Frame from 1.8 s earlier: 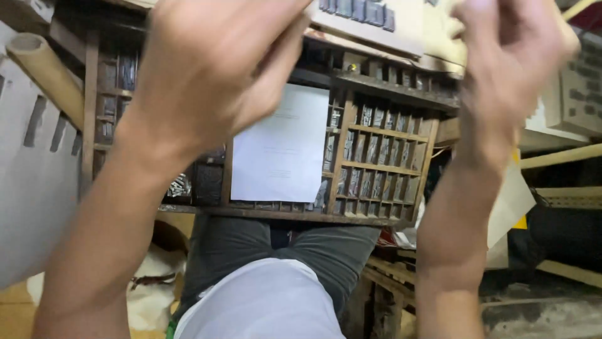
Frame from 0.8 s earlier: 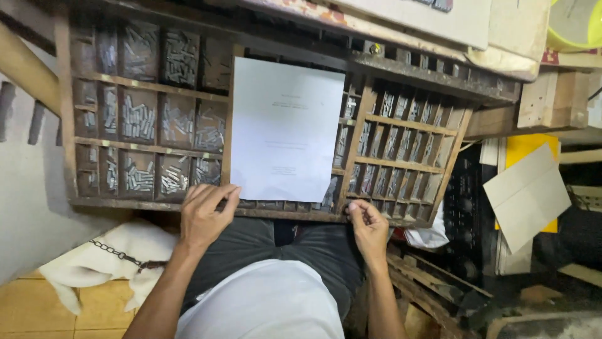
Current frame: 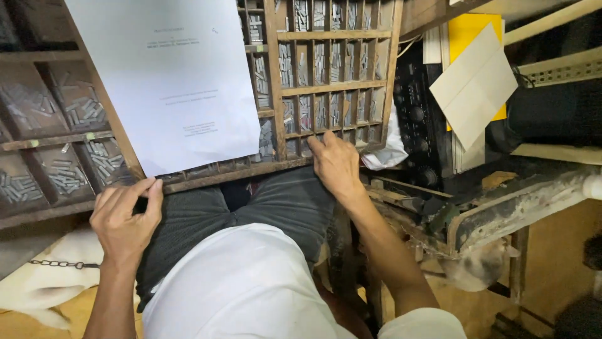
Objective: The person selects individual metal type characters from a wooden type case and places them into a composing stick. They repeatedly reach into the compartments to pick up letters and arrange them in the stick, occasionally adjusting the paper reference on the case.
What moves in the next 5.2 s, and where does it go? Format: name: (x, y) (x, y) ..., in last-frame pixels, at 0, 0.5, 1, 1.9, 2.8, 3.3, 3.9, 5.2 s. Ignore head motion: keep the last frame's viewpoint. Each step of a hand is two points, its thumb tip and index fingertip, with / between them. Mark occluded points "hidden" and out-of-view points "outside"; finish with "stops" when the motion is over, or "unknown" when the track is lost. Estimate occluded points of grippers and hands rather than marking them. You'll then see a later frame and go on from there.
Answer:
small metal type piece: hidden hidden hidden (301, 167) (284, 176) (284, 182) (298, 177) (328, 162)
left hand: (154, 179)/(153, 183) (171, 182)/(171, 185) (191, 186)/(188, 187) (289, 183)/(296, 169) (273, 185)/(283, 177) (272, 186)/(283, 174) (276, 188)/(286, 177) (295, 164)/(299, 163)
right hand: (317, 143)/(315, 143) (310, 149)/(308, 147) (314, 155)/(308, 145) (312, 168)/(309, 170) (293, 181)/(289, 177) (297, 188)/(284, 184) (301, 181)/(298, 172) (330, 162)/(331, 157)

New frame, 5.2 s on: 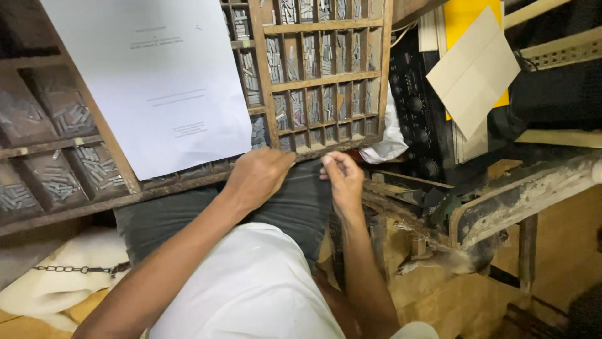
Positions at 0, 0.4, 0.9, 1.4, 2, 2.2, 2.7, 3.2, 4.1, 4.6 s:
small metal type piece: (324, 158) (324, 171) (306, 180) (293, 181) (290, 182) (281, 174) (190, 48) hidden hidden hidden
left hand: (288, 162)/(293, 161) (307, 164)/(310, 156) (295, 186)/(305, 177) (285, 185)/(291, 176) (283, 187)/(291, 181) (263, 187)/(273, 178) (60, 113)/(20, 69) unknown
right hand: (326, 158)/(327, 153) (330, 172)/(331, 165) (311, 186)/(316, 171) (293, 185)/(296, 180) (293, 186)/(294, 181) (289, 180)/(287, 178) (216, 66)/(204, 35) unknown

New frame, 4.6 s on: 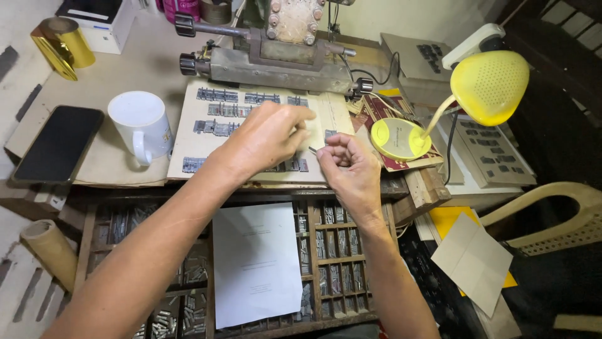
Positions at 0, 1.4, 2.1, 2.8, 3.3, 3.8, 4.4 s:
small metal type piece: hidden hidden hidden hidden (343, 312) (325, 328) (341, 326)
left hand: (301, 134)/(309, 134) (260, 141)/(261, 151) (234, 311)/(239, 298) outside outside/(312, 332) (312, 330)/(321, 324) outside
right hand: (318, 154)/(324, 141) (303, 150)/(300, 137) (346, 285)/(343, 282) (331, 308)/(333, 309) (344, 313)/(340, 310) (333, 333)/(326, 330) (336, 328)/(334, 329)

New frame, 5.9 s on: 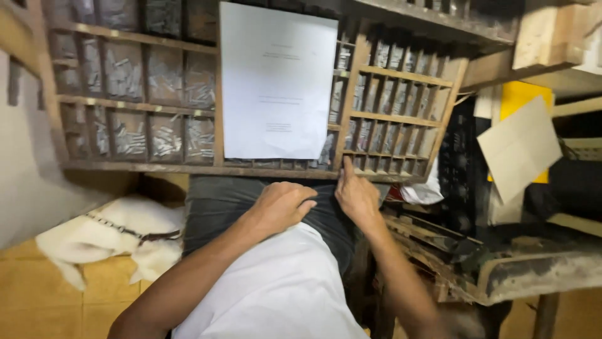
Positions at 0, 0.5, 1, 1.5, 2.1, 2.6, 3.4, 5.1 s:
small metal type piece: hidden hidden (350, 163) (351, 176) (345, 183) (342, 188) (341, 178) outside
left hand: (314, 201)/(317, 194) (311, 205)/(314, 197) (317, 195)/(319, 189) (341, 183)/(351, 177) (344, 182)/(351, 178) (347, 188)/(349, 185) (335, 183)/(339, 174) (245, 176)/(247, 161)
right hand: (343, 172)/(346, 159) (342, 165)/(343, 163) (349, 166)/(350, 161) (354, 180)/(349, 178) (347, 185)/(339, 187) (343, 189)/(334, 194) (350, 180)/(357, 167) outside

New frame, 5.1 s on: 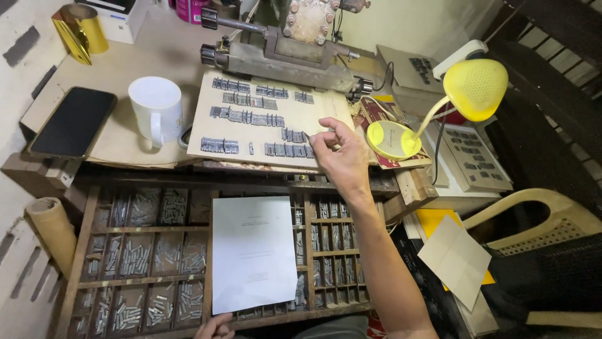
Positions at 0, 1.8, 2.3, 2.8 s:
right hand: (314, 138)/(318, 121) (310, 125)/(315, 142) unknown

